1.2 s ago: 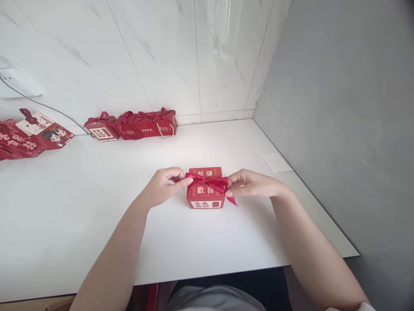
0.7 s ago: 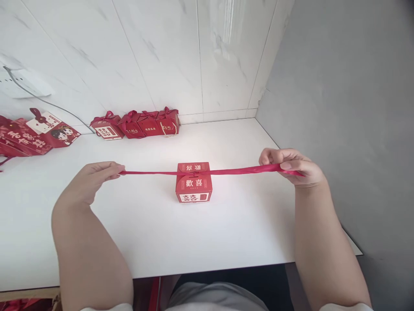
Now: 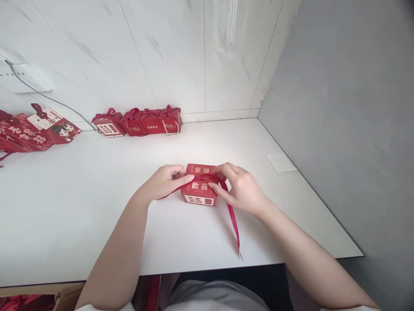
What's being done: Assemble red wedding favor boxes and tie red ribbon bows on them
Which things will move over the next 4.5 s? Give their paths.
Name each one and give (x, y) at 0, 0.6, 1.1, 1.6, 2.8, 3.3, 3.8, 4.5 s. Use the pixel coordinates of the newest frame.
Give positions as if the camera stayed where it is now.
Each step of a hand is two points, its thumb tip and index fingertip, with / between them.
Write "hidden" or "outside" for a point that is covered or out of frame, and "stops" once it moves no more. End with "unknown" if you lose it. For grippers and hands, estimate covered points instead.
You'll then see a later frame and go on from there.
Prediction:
red wedding favor box: (201, 186) (211, 190) (214, 193) (213, 193) (215, 193) (213, 193) (214, 193) (211, 196)
red satin ribbon: (203, 178) (212, 183) (214, 185) (215, 186) (215, 184) (214, 185) (215, 185) (214, 188)
left hand: (195, 177)/(178, 184) (199, 186)/(185, 197) (203, 186)/(200, 194) (207, 178)/(198, 188) (206, 172)/(198, 180) (204, 185)/(188, 195) (201, 182)/(187, 191) (195, 183)/(194, 196)
right hand: (213, 183)/(214, 177) (227, 179)/(230, 187) (234, 180)/(241, 188) (226, 182)/(231, 195) (226, 175)/(227, 183) (225, 181)/(229, 188) (230, 180)/(237, 189) (244, 185)/(244, 190)

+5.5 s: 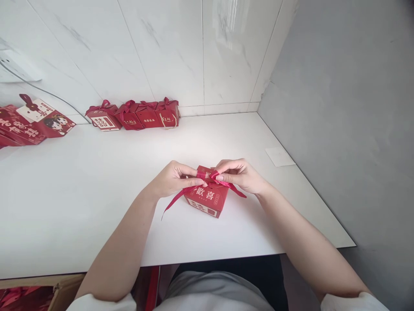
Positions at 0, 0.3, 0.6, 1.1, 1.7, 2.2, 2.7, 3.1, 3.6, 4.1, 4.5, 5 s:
left hand: (204, 183)/(205, 184) (201, 177)/(204, 184) (176, 163)/(170, 180) (199, 180)/(187, 191) (196, 177)/(183, 187) (201, 188)/(195, 189) (203, 180)/(199, 183) (204, 182)/(199, 185) (204, 180)/(197, 183) (199, 183)/(189, 194) (199, 180)/(189, 190) (196, 181)/(189, 189)
right hand: (218, 179)/(215, 176) (219, 179)/(216, 177) (222, 179)/(219, 180) (221, 176)/(220, 182) (225, 178)/(226, 183) (224, 182)/(227, 189) (225, 170)/(222, 175) (219, 188)/(221, 183) (219, 185)/(228, 185) (218, 183)/(228, 185) (219, 182)/(228, 186) (228, 180)/(231, 177)

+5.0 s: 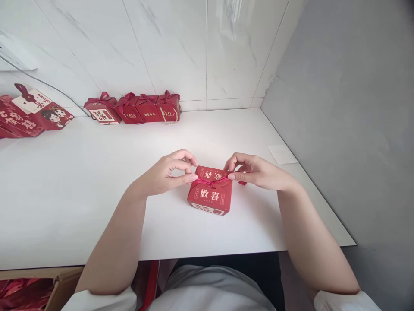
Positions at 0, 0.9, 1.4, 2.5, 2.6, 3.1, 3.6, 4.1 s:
left hand: (196, 177)/(190, 185) (198, 173)/(196, 189) (201, 178)/(205, 181) (207, 171)/(210, 172) (206, 173)/(209, 177) (206, 175)/(203, 175) (208, 173)/(211, 177) (198, 167)/(193, 178)
right hand: (230, 177)/(233, 174) (230, 175)/(227, 181) (223, 169)/(218, 176) (220, 176)/(218, 176) (219, 176)/(220, 176) (221, 178)/(223, 166) (220, 183)/(218, 180) (233, 158)/(232, 176)

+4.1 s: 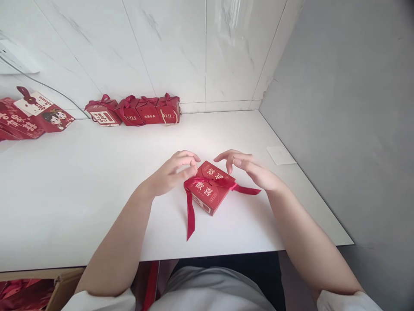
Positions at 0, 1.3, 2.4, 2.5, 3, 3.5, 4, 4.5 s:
red wedding favor box: (210, 187) (211, 189) (210, 187) (209, 187) (212, 191) (215, 194) (206, 182) (207, 182)
red satin ribbon: (211, 181) (213, 177) (212, 178) (210, 179) (213, 184) (217, 176) (214, 172) (213, 169)
left hand: (198, 168)/(193, 178) (203, 176)/(210, 177) (197, 180)/(198, 188) (194, 185)/(187, 195) (199, 183)/(198, 190) (206, 176)/(215, 177) (208, 169)/(206, 174) (209, 168)/(210, 168)
right hand: (232, 159)/(231, 176) (228, 162)/(225, 171) (231, 168)/(241, 185) (234, 165)/(246, 186) (233, 179)/(230, 183) (229, 163)/(224, 169) (223, 166)/(222, 173) (217, 168)/(215, 167)

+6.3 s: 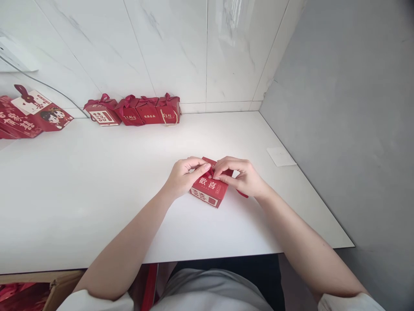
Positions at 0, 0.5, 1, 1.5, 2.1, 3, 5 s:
red satin ribbon: (212, 173) (214, 174) (216, 178) (217, 179) (214, 180) (213, 177) (203, 174)
left hand: (211, 166)/(212, 171) (214, 178)/(215, 171) (207, 177)/(215, 178) (206, 174)/(214, 179) (206, 175)/(209, 179) (207, 175)/(200, 181) (207, 176)/(210, 176)

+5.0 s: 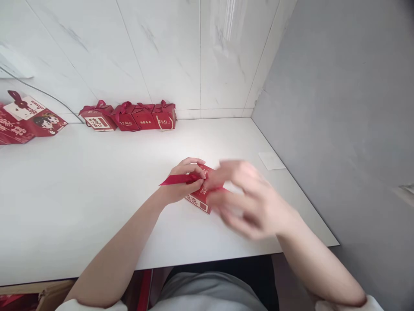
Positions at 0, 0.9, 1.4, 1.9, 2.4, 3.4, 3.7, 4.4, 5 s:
red satin ribbon: (197, 179) (209, 180) (211, 185) (209, 184) (206, 186) (207, 184) (207, 184) (210, 184) (207, 184)
left hand: (201, 181)/(204, 182) (206, 179)/(204, 181) (208, 185)/(206, 187) (207, 185)/(206, 183) (190, 181)/(188, 178) (199, 188)/(201, 181) (199, 188)/(194, 187) (207, 183)/(190, 190) (201, 183)/(187, 192)

